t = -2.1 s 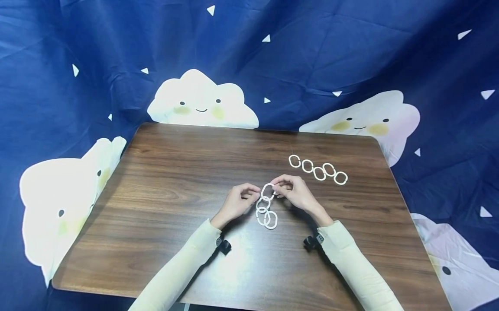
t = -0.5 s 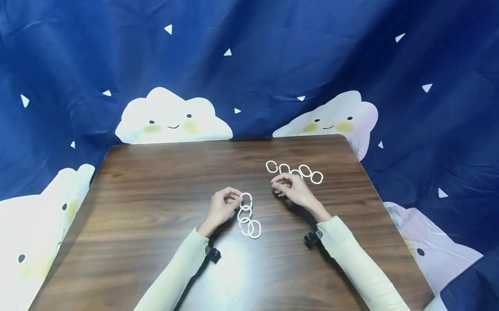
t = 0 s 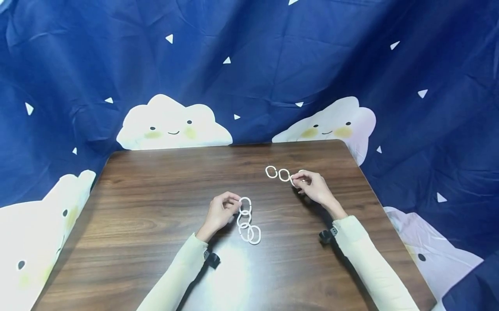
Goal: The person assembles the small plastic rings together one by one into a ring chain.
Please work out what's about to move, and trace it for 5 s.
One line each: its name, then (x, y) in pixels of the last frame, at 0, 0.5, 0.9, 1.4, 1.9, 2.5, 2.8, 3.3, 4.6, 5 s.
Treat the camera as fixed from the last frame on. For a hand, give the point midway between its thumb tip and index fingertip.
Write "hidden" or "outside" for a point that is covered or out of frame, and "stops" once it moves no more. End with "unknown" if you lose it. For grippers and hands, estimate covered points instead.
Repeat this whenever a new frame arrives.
white plastic ring: (316, 182) (316, 182) (316, 182) (317, 182) (317, 182) (316, 183) (316, 184) (313, 185) (300, 184) (294, 184)
right hand: (298, 180) (310, 176) (319, 178) (321, 178) (319, 179) (319, 181) (319, 181) (320, 180) (311, 178) (306, 179)

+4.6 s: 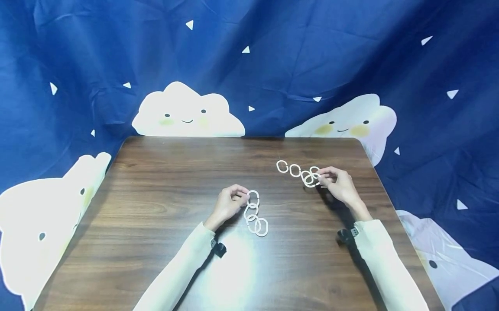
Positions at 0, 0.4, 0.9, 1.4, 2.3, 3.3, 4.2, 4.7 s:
white plastic ring: (312, 181) (306, 180) (299, 183) (289, 184) (273, 189) (264, 191) (260, 192) (258, 191)
right hand: (323, 175) (318, 176) (310, 177) (300, 180) (283, 184) (274, 188) (270, 189) (268, 189)

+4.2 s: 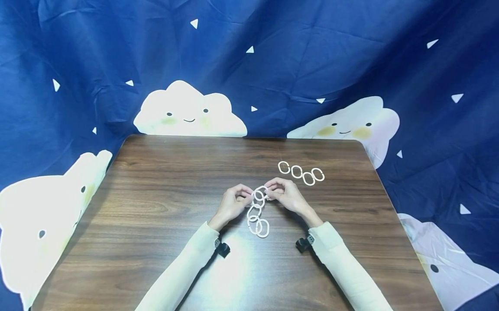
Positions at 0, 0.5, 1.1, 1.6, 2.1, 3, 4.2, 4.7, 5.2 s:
left hand: (259, 195) (259, 196) (260, 195) (259, 194) (262, 188) (268, 187) (266, 189) stops
right hand: (271, 190) (270, 190) (272, 184) (273, 183) (274, 183) (277, 184) (312, 174) (326, 171) (326, 170)

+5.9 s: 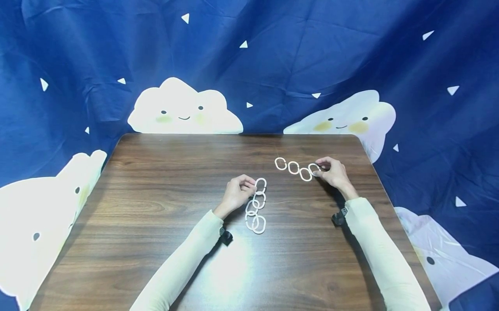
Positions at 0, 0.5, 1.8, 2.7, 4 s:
white plastic ring: (314, 169) (315, 170) (317, 175) (310, 175) (285, 178)
right hand: (321, 167) (320, 166) (323, 171) (321, 169) (296, 173)

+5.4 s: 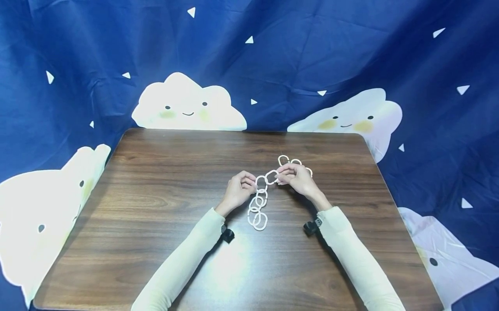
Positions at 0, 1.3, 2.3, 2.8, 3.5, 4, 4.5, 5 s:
white plastic ring: (261, 183) (262, 183) (262, 182) (262, 183) (263, 184) (264, 185) (265, 188) (270, 191)
white plastic ring: (272, 177) (267, 181) (267, 179) (266, 180) (263, 180) (267, 175) stops

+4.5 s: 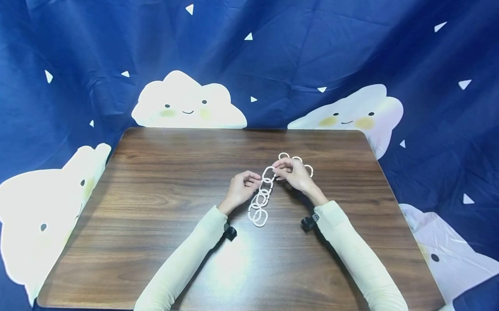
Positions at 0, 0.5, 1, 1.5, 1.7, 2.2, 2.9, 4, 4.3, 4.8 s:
right hand: (279, 168) (278, 170) (277, 171) (283, 171) (288, 172) (304, 171) (312, 167) (310, 173) stops

